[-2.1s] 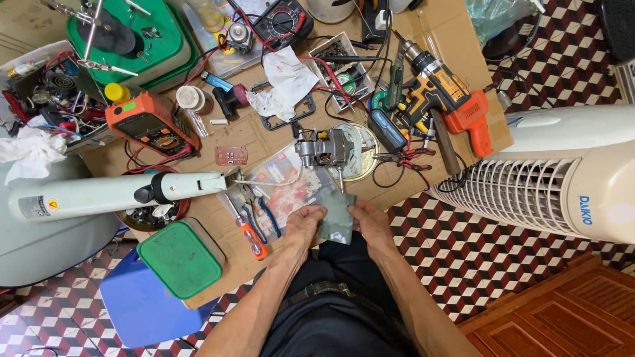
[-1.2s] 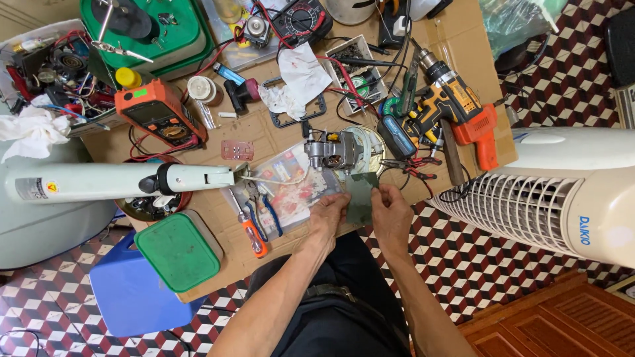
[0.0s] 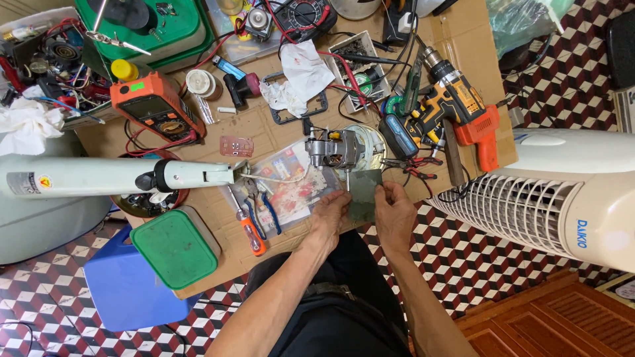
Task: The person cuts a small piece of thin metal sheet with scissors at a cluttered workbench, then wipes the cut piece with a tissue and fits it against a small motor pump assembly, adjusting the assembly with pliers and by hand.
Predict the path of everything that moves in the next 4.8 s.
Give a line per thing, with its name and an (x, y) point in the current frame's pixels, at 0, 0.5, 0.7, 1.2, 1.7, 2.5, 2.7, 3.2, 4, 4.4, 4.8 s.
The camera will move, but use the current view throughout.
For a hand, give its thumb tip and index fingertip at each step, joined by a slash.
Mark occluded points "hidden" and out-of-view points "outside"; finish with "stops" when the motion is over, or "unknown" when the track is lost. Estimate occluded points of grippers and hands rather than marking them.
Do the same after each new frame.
large grey-green metal sheet: (364, 195) (365, 194) (367, 197) (368, 207) (394, 156) (378, 134) (372, 125) (274, 146) (253, 153) (287, 121) (307, 109)
left hand: (349, 195)/(345, 192) (345, 193)/(347, 192) (346, 192)/(348, 191) (355, 196)/(351, 190) (418, 199)/(417, 186) (399, 156)/(386, 143) (391, 145)/(379, 135) (298, 158)/(288, 150) (279, 161)/(273, 156) (313, 129)/(302, 124) (329, 119)/(322, 113)
right hand: (379, 187)/(379, 186) (380, 187)/(379, 186) (384, 191)/(381, 189) (391, 193)/(380, 197) (416, 161)/(403, 165) (408, 144)/(396, 146) (405, 136)/(390, 133) outside outside outside outside

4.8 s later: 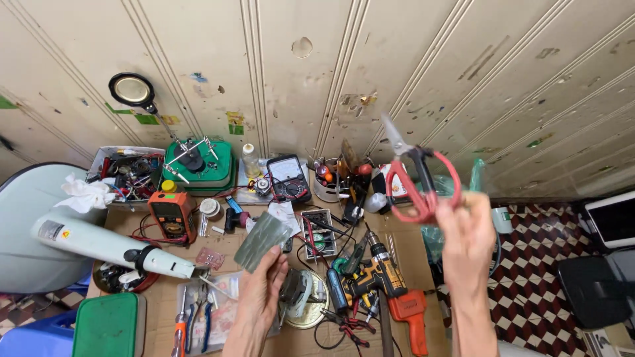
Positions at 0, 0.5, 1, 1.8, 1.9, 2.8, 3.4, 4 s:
large grey-green metal sheet: (263, 241) (261, 272) (251, 275) (258, 279) (259, 279) (276, 285) (277, 285) (280, 291)
red-handled scissors: (417, 169) (274, 326) (307, 355) (315, 330) (315, 330) (325, 331) (325, 328) (319, 326)
left hand: (274, 252)/(273, 248) (269, 282)/(270, 284) (266, 287)/(266, 286) (267, 297)/(274, 293) (268, 298)/(274, 292) (259, 286)/(264, 268) (259, 284)/(265, 268) (266, 287)/(273, 274)
right hand: (441, 205)/(447, 202) outside outside/(299, 356) (299, 347)/(310, 328) (299, 347)/(306, 327) (310, 350)/(320, 335) (312, 349)/(322, 338) (307, 344)/(318, 340)

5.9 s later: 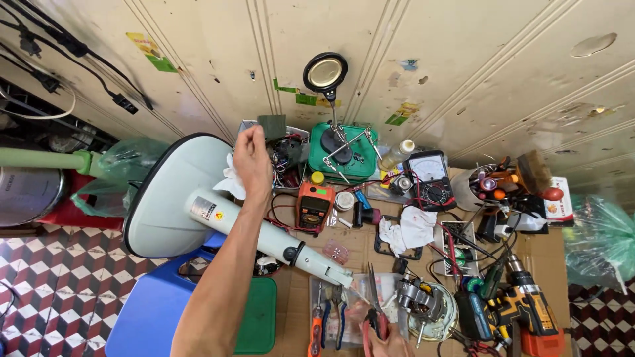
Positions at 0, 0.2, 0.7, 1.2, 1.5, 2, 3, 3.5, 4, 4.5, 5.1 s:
large grey-green metal sheet: (272, 127) (277, 148) hidden hidden hidden hidden (307, 165) stops
small grey-green metal piece: hidden hidden (303, 157) (286, 150) (341, 217) (420, 331) outside outside outside (435, 353) (444, 355)
red-handled scissors: (375, 310) (366, 290) (365, 282) (358, 281) (386, 302) stops
left hand: (259, 132)/(263, 133) (259, 149)/(265, 151) (286, 150)/(292, 153) (274, 144)/(277, 147) (328, 241)/(331, 225) (416, 330)/(406, 309) outside (404, 354)/(405, 352) (410, 345)/(408, 343) (419, 344)/(416, 340) (427, 343)/(425, 343)
right hand: (367, 328)/(385, 329) (360, 305)/(380, 301) (363, 297)/(377, 285) (364, 294)/(380, 278) (377, 260)/(361, 253) (437, 337)/(425, 335) outside outside outside outside/(440, 354) outside/(448, 354)

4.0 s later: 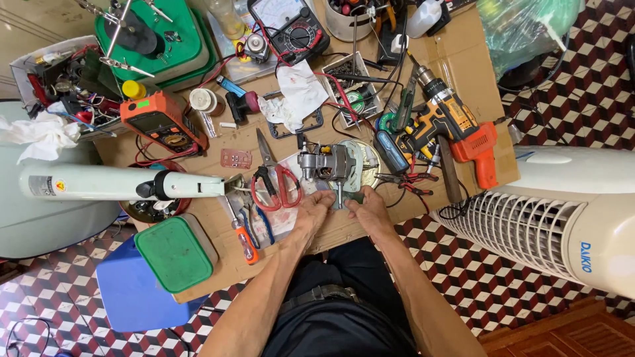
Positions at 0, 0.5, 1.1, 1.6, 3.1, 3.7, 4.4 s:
left hand: (332, 196)/(334, 195) (336, 192)/(336, 189) (338, 189)/(341, 189) stops

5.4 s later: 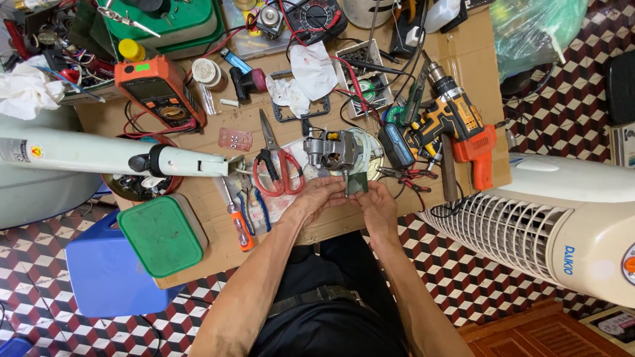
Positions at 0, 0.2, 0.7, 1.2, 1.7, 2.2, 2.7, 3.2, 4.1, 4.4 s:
small grey-green metal piece: (357, 182) (360, 181) (358, 187) (359, 190) (353, 195) (355, 191) (358, 188) (361, 182) stops
red-handled scissors: (274, 159) (274, 159) (274, 159) (274, 159) (274, 159) (274, 159) (273, 154) (384, 263) (365, 254) (363, 253)
right hand: (359, 191)/(360, 184) (361, 190)/(361, 186) (356, 194)/(356, 193) (357, 196)/(352, 197) (289, 243)/(293, 224) (308, 191)/(308, 194) (279, 171)/(294, 147) (375, 263)/(386, 277) (350, 254)/(365, 278) (348, 253)/(367, 279)

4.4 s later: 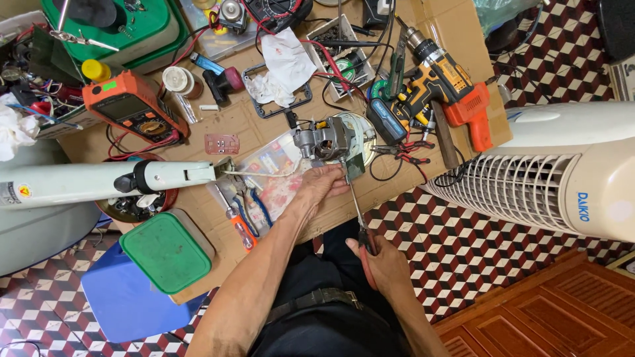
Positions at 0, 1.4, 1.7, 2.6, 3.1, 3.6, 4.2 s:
small grey-green metal piece: (354, 168) (353, 168) (354, 168) (357, 190) (377, 199) (353, 191) (350, 205)
red-handled scissors: (365, 238) (364, 235) (365, 234) (368, 252) (392, 269) (401, 263) (397, 265)
left hand: (343, 168)/(347, 169) (342, 169)/(346, 168) (342, 169)/(346, 168) (344, 193)/(348, 192) (365, 203)/(360, 205) (332, 207)/(333, 202) (329, 221)/(326, 219)
right hand: (350, 240)/(373, 263) (349, 237)/(370, 257) (350, 238)/(372, 258) (352, 256)/(375, 269) (376, 282)/(405, 286) (391, 274)/(392, 287) (383, 278)/(384, 278)

